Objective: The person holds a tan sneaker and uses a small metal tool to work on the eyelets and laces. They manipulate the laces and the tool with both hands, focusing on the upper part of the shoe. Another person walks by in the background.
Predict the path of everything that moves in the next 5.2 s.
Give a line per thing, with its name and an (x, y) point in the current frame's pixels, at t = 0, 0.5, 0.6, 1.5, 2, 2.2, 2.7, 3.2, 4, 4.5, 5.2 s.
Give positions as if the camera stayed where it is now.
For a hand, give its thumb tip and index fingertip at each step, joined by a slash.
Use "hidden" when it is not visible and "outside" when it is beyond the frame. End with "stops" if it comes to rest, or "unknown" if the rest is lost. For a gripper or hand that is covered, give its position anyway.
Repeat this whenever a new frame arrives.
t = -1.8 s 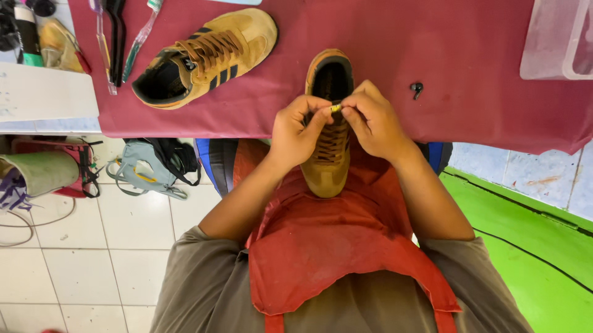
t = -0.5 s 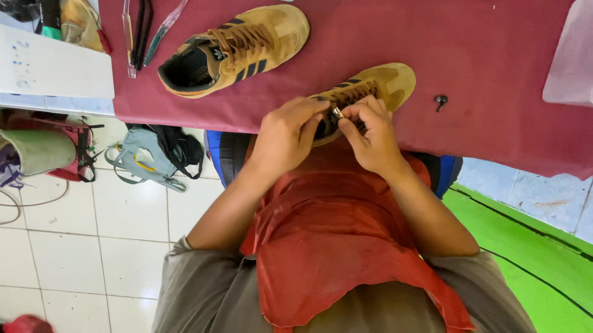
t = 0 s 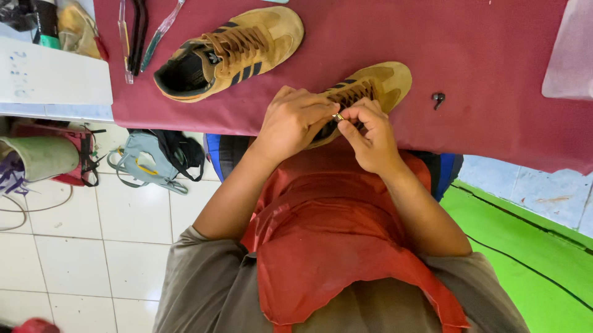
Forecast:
tan suede sneaker with black stripes: (350, 102) (353, 100) (354, 98) (348, 111) (348, 111) (347, 111) (346, 113) (345, 113) (343, 114) (343, 114) (354, 113)
small gold metal lace clasp: (337, 117) (337, 115) (336, 112) (349, 118) (349, 119) (349, 120) (349, 124) (349, 125) (348, 125) (346, 124) (366, 122)
left hand: (332, 114)/(335, 112) (329, 109)/(338, 106) (328, 110)/(334, 107) (339, 115)/(344, 122) (339, 117)/(345, 122) (341, 118)/(345, 120) (342, 121)/(345, 125) (342, 121)/(345, 125) (342, 122)/(344, 125) (339, 122)/(342, 123) (359, 121)/(359, 125)
right hand: (339, 120)/(341, 120) (334, 124)/(340, 118) (334, 124)/(341, 119) (351, 117)/(351, 126) (354, 115)/(351, 127) (353, 118)/(352, 128) (351, 122)/(353, 132) (353, 123)/(352, 131) (350, 123)/(352, 133) (349, 125)/(349, 126) (372, 120)/(364, 126)

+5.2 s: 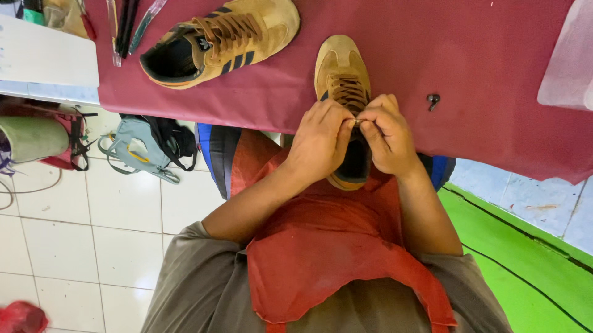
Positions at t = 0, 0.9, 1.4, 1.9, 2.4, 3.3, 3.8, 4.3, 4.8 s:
tan suede sneaker with black stripes: (346, 111) (359, 110) stops
small gold metal lace clasp: (357, 120) (362, 125) (363, 127) (362, 131) (360, 130) (369, 132) (364, 136) stops
left hand: (350, 119)/(350, 123) (353, 123)/(357, 126) (355, 127)/(359, 131) (356, 133)/(358, 131) (354, 132)/(357, 130) (365, 136)/(366, 129) (358, 134)/(360, 131) stops
right hand: (363, 118)/(355, 124) (369, 126)/(368, 122) (366, 129)/(369, 120) (364, 130)/(370, 125) (366, 128)/(366, 123) (372, 130)/(376, 131) (364, 133)/(371, 133) (365, 134)/(370, 134) (365, 134)/(370, 138)

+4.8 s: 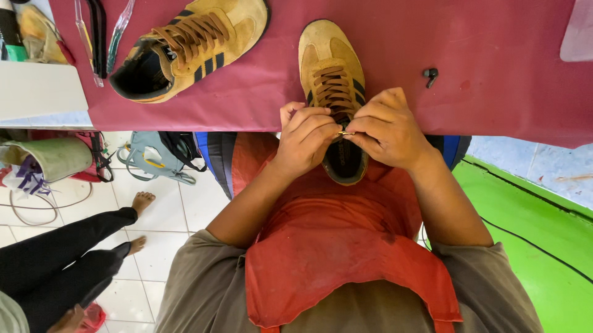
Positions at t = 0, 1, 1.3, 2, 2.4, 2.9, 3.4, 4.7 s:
left hand: (336, 131)/(341, 128) (336, 126)/(343, 127) (336, 128)/(342, 128) (335, 127)/(334, 121) (333, 125)/(327, 121) (332, 123)/(320, 122) (333, 125)/(329, 117) (341, 127)/(344, 123)

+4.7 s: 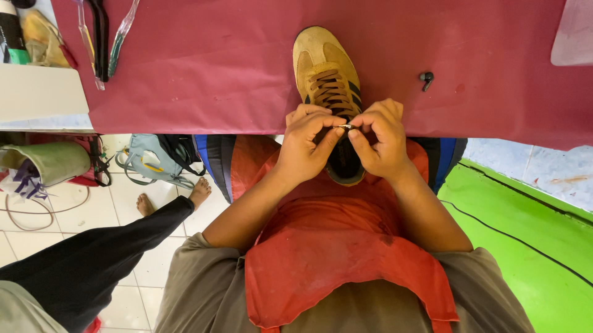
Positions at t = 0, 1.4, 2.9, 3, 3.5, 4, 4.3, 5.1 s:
small gold metal lace clasp: (346, 126) (344, 124) (344, 128) (344, 129) (344, 127) (348, 129) (362, 130) (352, 129)
left hand: (341, 129)/(344, 124) (340, 127)/(340, 128) (340, 128)/(340, 127) (340, 128)/(341, 128) (338, 127)/(338, 128) (340, 127)/(338, 132) (325, 120)/(326, 122) (331, 128)/(340, 130)
right hand: (348, 128)/(352, 124) (351, 119)/(352, 124) (348, 125)/(353, 134) (349, 125)/(354, 136) (347, 126)/(356, 132) (351, 132)/(360, 130) (367, 125)/(373, 126) (360, 128)/(352, 122)

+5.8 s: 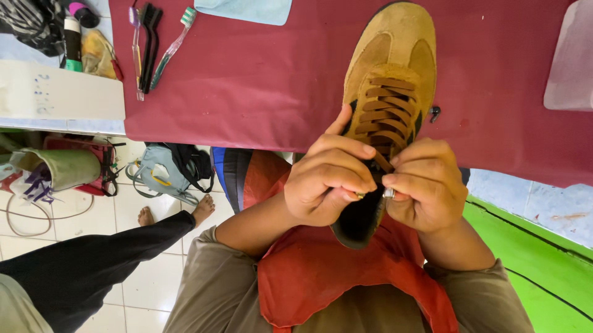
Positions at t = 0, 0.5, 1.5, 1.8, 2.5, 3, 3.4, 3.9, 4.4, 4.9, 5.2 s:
tan suede sneaker with black stripes: (384, 122) (396, 125) (347, 117) stops
small gold metal lace clasp: (387, 192) (391, 219) (346, 122) (345, 127) (348, 127) (351, 132) (353, 136) stops
left hand: (353, 192)/(369, 186) (362, 221)/(372, 215) (339, 121)/(342, 116) (337, 125)/(343, 120) (341, 126)/(344, 124) (343, 128)/(348, 124) (341, 132)/(348, 126) (342, 137)/(340, 137) (347, 135)/(354, 135) (342, 137)/(351, 130) (342, 133)/(347, 136)
right hand: (394, 192)/(386, 174) (400, 218)/(395, 200) (350, 122)/(353, 125) (348, 126)/(351, 129) (353, 124)/(353, 128) (351, 125)/(353, 127) (352, 138)/(356, 129) (353, 143)/(360, 137) (360, 136)/(358, 131) stops

